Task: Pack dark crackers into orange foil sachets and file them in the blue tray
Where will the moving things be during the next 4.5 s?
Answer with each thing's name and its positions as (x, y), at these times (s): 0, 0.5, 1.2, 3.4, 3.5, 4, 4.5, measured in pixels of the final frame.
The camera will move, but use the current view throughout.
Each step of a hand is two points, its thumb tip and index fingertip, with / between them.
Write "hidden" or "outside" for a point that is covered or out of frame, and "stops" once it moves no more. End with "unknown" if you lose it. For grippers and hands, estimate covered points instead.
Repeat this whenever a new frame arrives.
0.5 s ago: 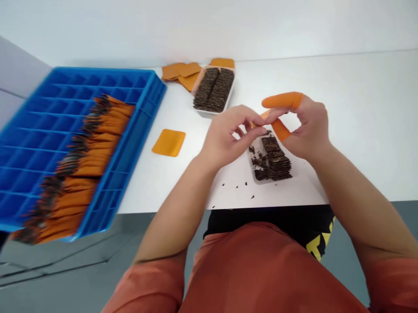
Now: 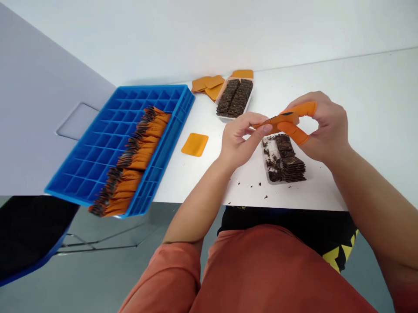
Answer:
orange foil sachet with dark cracker: (277, 122) (163, 65) (161, 113) stops
empty orange foil sachet: (195, 144) (195, 144) (195, 144) (195, 144) (195, 144) (195, 144) (186, 142)
left hand: (269, 127)/(269, 125) (172, 80)/(153, 81) (164, 113)/(156, 110) (176, 123)/(160, 105) (173, 119)/(161, 103) (161, 111)/(155, 95) (200, 146)/(176, 134)
right hand: (278, 123)/(272, 119) (270, 151)/(264, 118) (264, 146)/(262, 138) (265, 146)/(260, 143) (265, 145)/(261, 142) (266, 142)/(261, 141) (268, 141)/(261, 139)

